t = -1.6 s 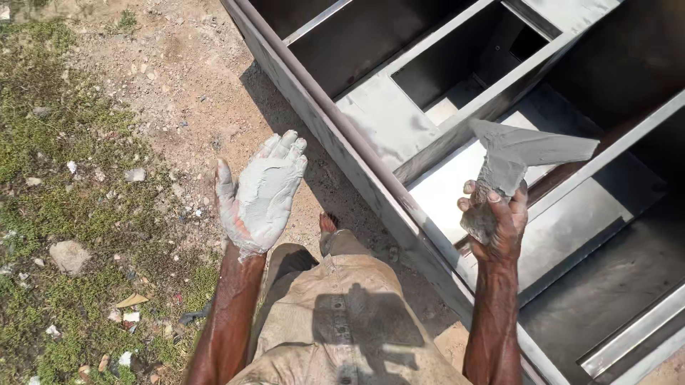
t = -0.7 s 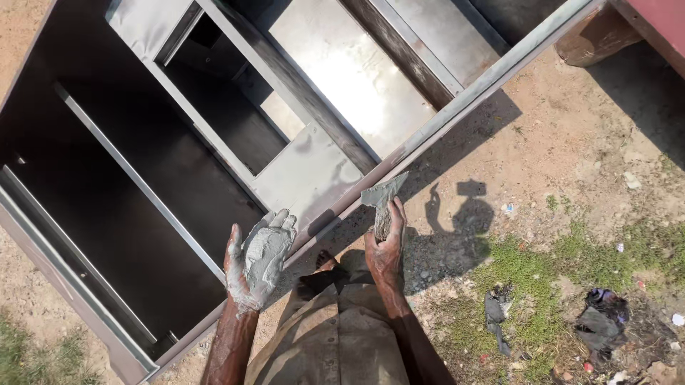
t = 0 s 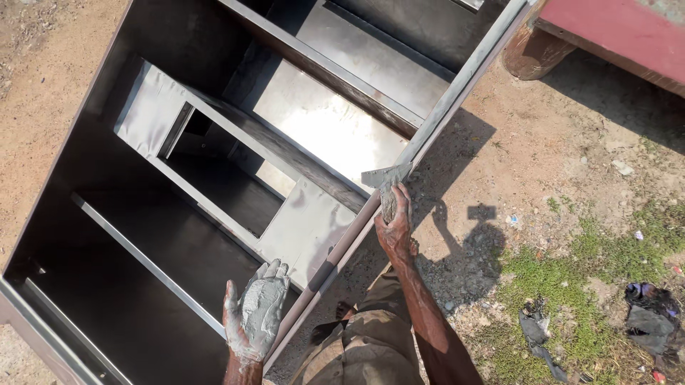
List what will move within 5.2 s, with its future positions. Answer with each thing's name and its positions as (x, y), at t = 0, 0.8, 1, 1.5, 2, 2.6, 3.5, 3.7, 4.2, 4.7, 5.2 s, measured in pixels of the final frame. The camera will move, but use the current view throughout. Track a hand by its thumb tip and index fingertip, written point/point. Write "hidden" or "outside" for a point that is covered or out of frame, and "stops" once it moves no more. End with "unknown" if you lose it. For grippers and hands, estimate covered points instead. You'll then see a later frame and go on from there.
putty scraper with wide blade: (386, 184) (538, 37) (521, 111) (458, 180) (419, 251) (474, 266) (502, 292) (510, 310) (426, 256) (368, 186) (359, 172)
lump of grey putty: (263, 306) (397, 172) (429, 163) (405, 259) (391, 272) (457, 288) (511, 346) (509, 339) (514, 345) (525, 292) (517, 268)
left hand: (227, 283)/(265, 267) (360, 149)/(388, 134) (387, 147)/(424, 121) (357, 266)/(374, 217) (350, 298)/(350, 246) outside/(421, 361) outside/(471, 349) outside/(466, 351) outside/(478, 358) (519, 318)/(508, 307) (520, 300)/(495, 291)
right hand: (381, 215)/(394, 188) (529, 69)/(544, 32) (547, 129)/(517, 127) (490, 180)/(460, 179) (422, 221)/(419, 247) (441, 231)/(471, 276) (519, 255)/(496, 297) (540, 275)/(492, 304) (463, 239)/(421, 252) (353, 158)/(363, 187) (340, 153)/(356, 174)

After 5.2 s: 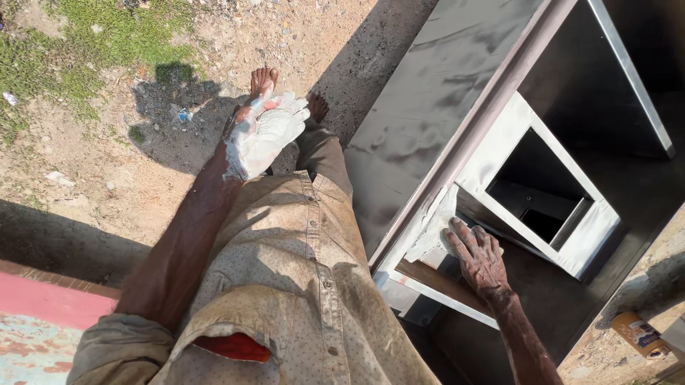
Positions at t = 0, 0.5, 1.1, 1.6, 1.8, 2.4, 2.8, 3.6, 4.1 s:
putty scraper with wide blade: (439, 229) (432, 221) (433, 210) (433, 210) (471, 234) (463, 194) (457, 187) (458, 174) (488, 195)
lump of grey putty: (268, 137) (266, 141) (257, 139) (246, 142) (250, 140) (273, 144) (287, 145) (264, 133) (271, 133)
left hand: (263, 94)/(288, 98) (257, 102)/(284, 103) (233, 101)/(261, 99) (229, 92)/(261, 98) (234, 94)/(266, 98) (259, 107)/(285, 105) (266, 142)/(271, 112) (247, 95)/(282, 96) (258, 93)/(290, 94)
right hand: (464, 252)/(447, 230) (455, 249)/(442, 226) (471, 241)/(443, 215) (468, 237)/(442, 214) (503, 259)/(478, 230) (488, 218)/(474, 198) (485, 218)/(468, 190) (498, 195)/(468, 174) (526, 210)/(497, 194)

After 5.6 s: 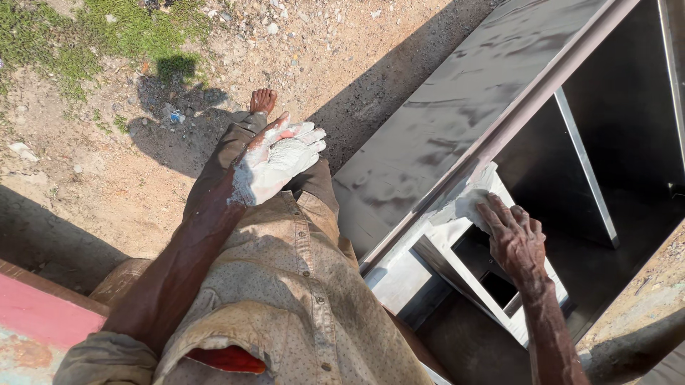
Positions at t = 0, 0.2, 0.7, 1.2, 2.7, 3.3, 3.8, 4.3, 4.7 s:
putty scraper with wide blade: (470, 200) (460, 200) (453, 194) (494, 194) (487, 166) (484, 164) (516, 151) (529, 150) (515, 148)
lump of grey putty: (281, 164) (279, 159) (267, 156) (270, 131) (329, 103) (324, 101) (345, 98) (359, 98) (364, 86)
left hand: (280, 119)/(310, 126) (273, 117)/(304, 124) (257, 120)/(288, 124) (269, 85)/(303, 99) (332, 52)/(360, 70) (325, 52)/(354, 70) (345, 52)/(370, 71) (366, 54)/(385, 73) (370, 37)/(390, 61)
right hand: (496, 234)/(481, 207) (491, 225)/(472, 201) (483, 219)/(463, 197) (512, 231)/(506, 201) (519, 191)/(497, 169) (514, 193)/(494, 169) (535, 177)/(527, 153) (544, 178)/(542, 154) (535, 176)/(525, 152)

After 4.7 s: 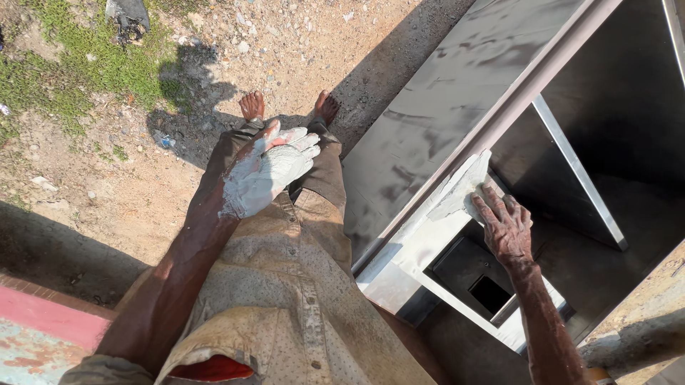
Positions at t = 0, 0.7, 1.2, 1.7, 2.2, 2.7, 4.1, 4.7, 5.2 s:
putty scraper with wide blade: (467, 190) (461, 175) (504, 182) (494, 166) (492, 147) (496, 139) (436, 66) (680, 78) (573, 259)
lump of grey putty: (276, 169) (264, 159) (280, 155) (301, 160) (315, 141) (313, 135) (397, 4) outside outside
left hand: (272, 126)/(306, 134) (249, 117)/(291, 125) (271, 117)/(308, 123) (291, 146)/(304, 128) (316, 98)/(344, 107) (308, 89)/(338, 103) outside outside outside
right hand: (487, 219)/(475, 197) (494, 202)/(473, 180) (526, 220)/(517, 188) (515, 192)/(506, 169) (517, 177)/(507, 150) (534, 167)/(510, 140) (406, 130)/(464, 70) (631, 108)/(634, 68) (583, 235)/(554, 251)

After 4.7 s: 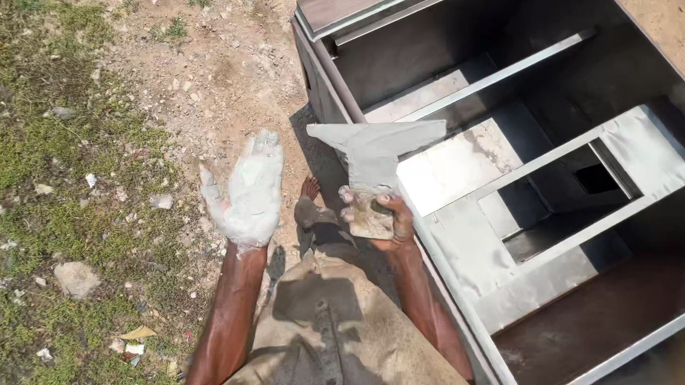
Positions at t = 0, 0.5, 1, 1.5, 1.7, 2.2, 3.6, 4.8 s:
putty scraper with wide blade: (372, 163) (512, 195) (356, 152) (374, 148) (375, 147) (424, 232) (414, 250) (342, 224)
lump of grey putty: (255, 192) (336, 45) (317, 21) (306, 7) (309, 4) (338, 44) (373, 169) (325, 208)
left hand: (194, 168)/(254, 134) outside/(368, 18) outside/(347, 34) outside/(335, 31) outside/(337, 28) (378, 20)/(369, 59) (375, 117)/(420, 152) (220, 146)/(297, 142)
right hand: (378, 199)/(360, 180) (485, 194)/(504, 199) (338, 141)/(362, 160) (355, 132)/(373, 153) (358, 132)/(375, 152) (407, 213)/(422, 237) (411, 281)/(414, 256) (384, 215)/(337, 230)

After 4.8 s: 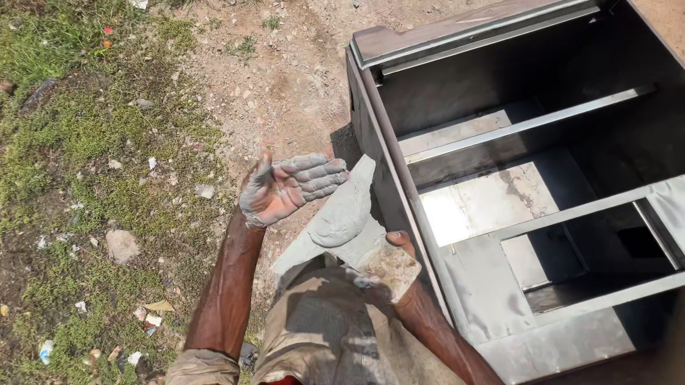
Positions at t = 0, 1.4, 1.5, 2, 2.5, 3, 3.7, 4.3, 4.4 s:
putty scraper with wide blade: (353, 235) (375, 209) (410, 189) (431, 197) (445, 198) (425, 194) (413, 195) (416, 166) (416, 167)
lump of grey putty: (340, 218) (283, 221) (279, 239) (301, 267) (314, 269) (305, 269) (294, 276) (307, 260) (313, 261)
left hand: (260, 147)/(326, 154) (265, 198)/(288, 197) (266, 214)/(287, 208) (284, 256)/(300, 244) (293, 259)/(305, 250) (284, 265)/(294, 253) (272, 267)/(288, 254) (285, 252)/(302, 243) (291, 253)/(307, 245)
right hand: (394, 235)/(348, 240) (383, 236)/(380, 208) (409, 220)/(411, 194) (460, 193)/(433, 192) (471, 189)/(443, 191) (456, 187)/(431, 191) (438, 186)/(418, 191) (452, 163)/(422, 164) (450, 163)/(422, 164)

